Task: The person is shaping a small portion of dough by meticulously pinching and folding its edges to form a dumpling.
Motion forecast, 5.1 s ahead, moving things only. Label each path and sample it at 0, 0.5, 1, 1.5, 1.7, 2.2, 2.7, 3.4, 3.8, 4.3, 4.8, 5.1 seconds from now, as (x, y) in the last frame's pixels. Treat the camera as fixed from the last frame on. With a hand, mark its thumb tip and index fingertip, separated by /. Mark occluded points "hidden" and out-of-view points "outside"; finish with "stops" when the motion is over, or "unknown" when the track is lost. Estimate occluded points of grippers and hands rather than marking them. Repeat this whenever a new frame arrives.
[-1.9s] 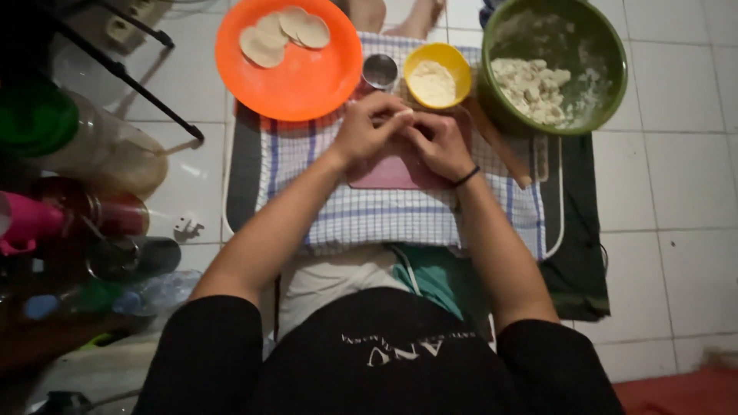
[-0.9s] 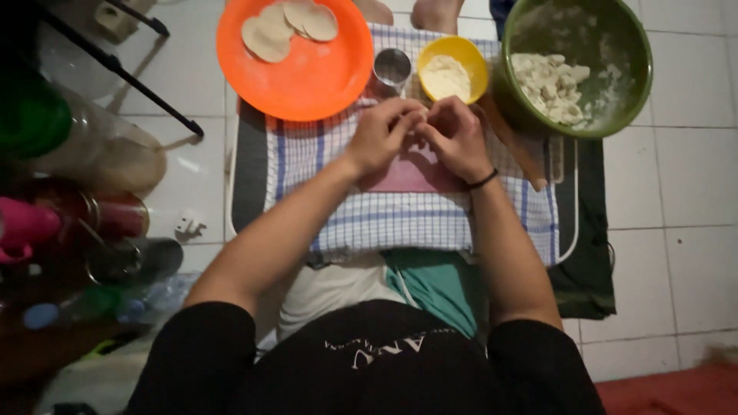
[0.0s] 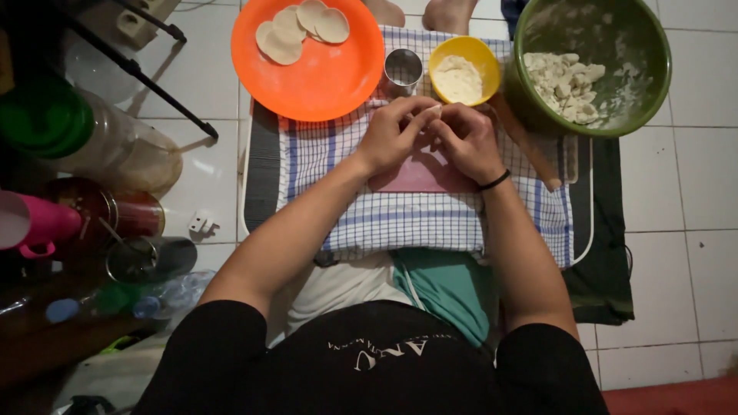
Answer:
small pale dough wrapper: (439, 108) (439, 112) (438, 112) (437, 112) (435, 113) (435, 112) (435, 113) (436, 116) (435, 117) (434, 123) (432, 129) (435, 120)
left hand: (435, 113)/(442, 107) (437, 118)/(444, 107) (439, 119)/(446, 110) (438, 116)/(447, 108) (437, 115)/(444, 103) (436, 116)/(436, 107) (435, 114)/(440, 103) (437, 128)/(436, 108) (433, 127)/(433, 120) (423, 125)/(429, 122) (431, 119)/(426, 132) (428, 114)/(433, 122)
right hand: (424, 125)/(426, 122) (428, 124)/(432, 123) (425, 123)/(430, 121) (425, 124)/(429, 120) (427, 123)/(428, 115) (429, 123)/(430, 113) (426, 129)/(436, 105) (438, 125)/(437, 123) (436, 127)/(429, 124) (435, 134)/(442, 147) (432, 139)/(432, 140) (429, 136)/(430, 130)

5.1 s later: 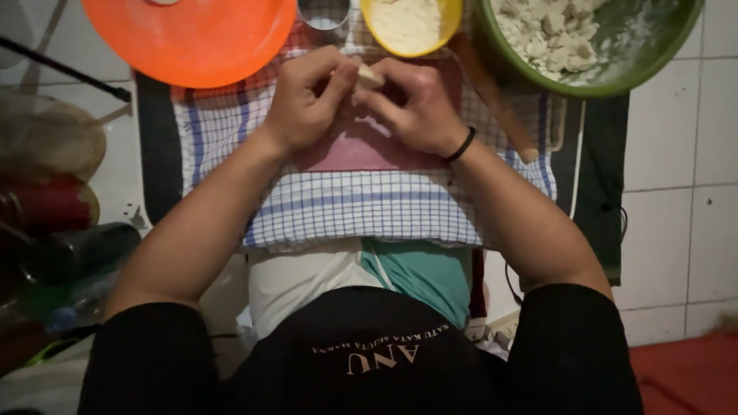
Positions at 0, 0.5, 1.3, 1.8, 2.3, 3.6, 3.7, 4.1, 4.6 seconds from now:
small pale dough wrapper: (369, 77) (373, 73) (367, 82) (365, 89) (362, 78) (371, 89) (369, 89) (362, 100) (369, 92)
left hand: (355, 71)/(366, 81) (357, 73)/(368, 75) (366, 81)/(358, 88) (372, 89)/(354, 113) (363, 73)/(352, 103) (355, 80)/(356, 100) (357, 81)/(352, 94) (355, 84)/(355, 86) (359, 89)/(359, 83)
right hand: (364, 99)/(364, 91) (373, 91)/(364, 60) (362, 106)/(364, 102) (364, 104)/(375, 118) (361, 97)/(368, 103) (363, 109)/(360, 106) (360, 107)/(358, 112) (361, 116)/(368, 123) (362, 104)/(360, 97)

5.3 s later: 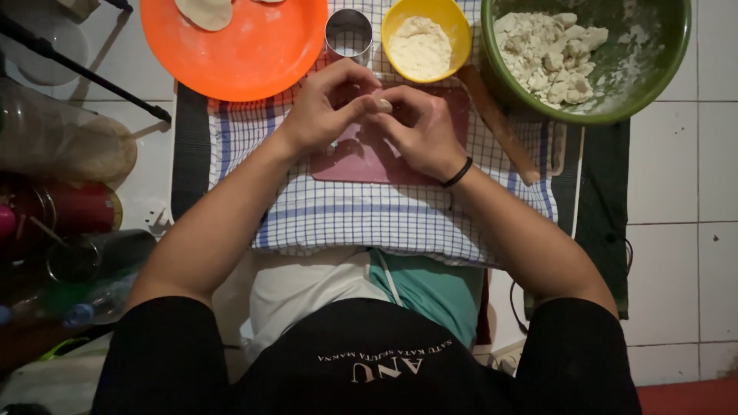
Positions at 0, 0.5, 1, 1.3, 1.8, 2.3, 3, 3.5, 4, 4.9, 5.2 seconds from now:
small pale dough wrapper: (383, 105) (383, 108) (378, 101) (381, 93) (374, 98) (377, 105) (373, 98) (376, 103) (379, 101) (382, 90) (383, 99)
left hand: (378, 104)/(377, 89) (380, 109)/(378, 98) (369, 93)/(374, 90) (376, 102)/(377, 89) (366, 94)/(368, 86) (374, 105)/(369, 98) (374, 112)/(378, 93) (377, 105)/(375, 104) (378, 106)/(377, 106) (368, 94)/(373, 92) (373, 100)/(373, 102)
right hand: (375, 119)/(370, 104) (371, 113)/(375, 118) (381, 113)/(379, 104) (378, 104)/(379, 99) (377, 107)/(377, 88) (382, 104)/(382, 100) (374, 113)/(375, 80) (364, 126)/(365, 79) (382, 120)/(370, 80) (383, 101)/(381, 116) (376, 107)/(380, 120)

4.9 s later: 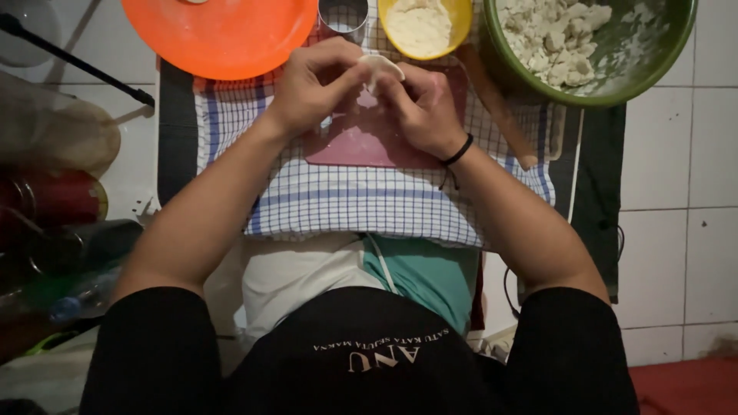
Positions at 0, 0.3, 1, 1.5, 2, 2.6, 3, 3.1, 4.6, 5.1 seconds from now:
small pale dough wrapper: (381, 69) (381, 79) (381, 78) (370, 80) (374, 81) (374, 80) (375, 80) (373, 80) (381, 71) (378, 73)
left hand: (365, 73)/(370, 72) (371, 80)/(371, 82) (376, 82)/(379, 64) (367, 73)/(365, 71) (368, 70)/(365, 75) (359, 62)/(372, 69) (365, 66)/(380, 56) (370, 79)/(380, 66) (366, 67)/(373, 67) (361, 66)/(375, 70)
right hand: (382, 81)/(379, 98) (374, 87)/(377, 102) (372, 97)/(366, 99) (367, 99)/(366, 100) (374, 92)/(381, 107) (373, 92)/(370, 100) (374, 94)/(374, 104) (373, 96)/(370, 105) (374, 91)/(375, 94) (377, 88)/(371, 99)

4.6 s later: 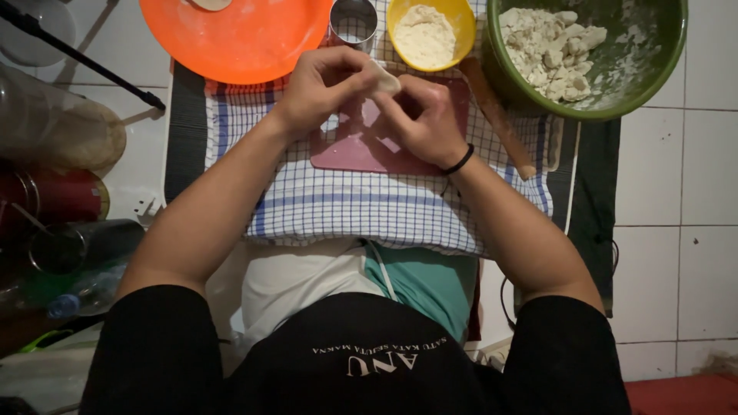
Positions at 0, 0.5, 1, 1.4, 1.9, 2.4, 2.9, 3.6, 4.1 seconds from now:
left hand: (371, 78)/(377, 78) (366, 77)/(380, 81) (373, 85)/(383, 76) (370, 82)/(374, 73) (369, 74)/(377, 81) (371, 77)/(386, 74) (374, 88)/(391, 73) (373, 86)/(375, 80) (376, 97)/(371, 81)
right hand: (378, 101)/(379, 104) (380, 98)/(374, 109) (379, 99)/(376, 108) (377, 108)/(372, 92) (382, 95)/(377, 79) (385, 89)/(382, 104) (385, 96)/(383, 112) (376, 101)/(373, 93) (371, 109)/(374, 101)

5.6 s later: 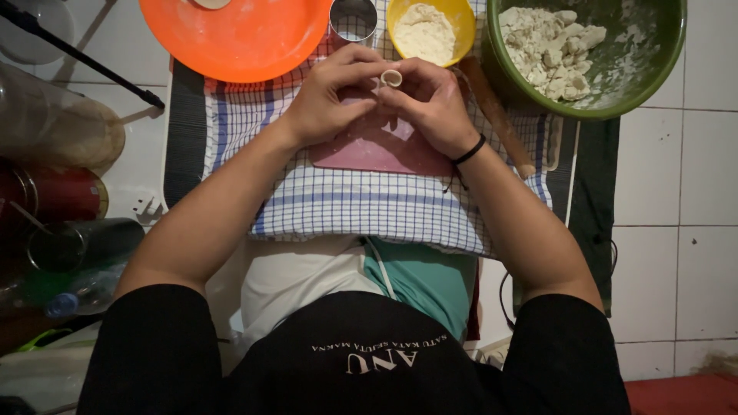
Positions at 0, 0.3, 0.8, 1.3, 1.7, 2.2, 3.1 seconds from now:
small pale dough wrapper: (390, 81) (395, 79) (392, 89) (379, 88) (378, 90) (386, 80) (385, 92)
left hand: (371, 103)/(396, 72) (379, 119)/(397, 70) (379, 113)/(399, 75) (371, 101)/(387, 75) (380, 99)/(380, 91) (377, 101)/(390, 76) (382, 112)/(395, 82)
right hand: (384, 96)/(383, 77) (390, 98)/(387, 86) (384, 101)/(394, 98) (388, 101)/(379, 83) (380, 107)/(372, 86) (390, 93)/(383, 83) (387, 101)/(383, 96)

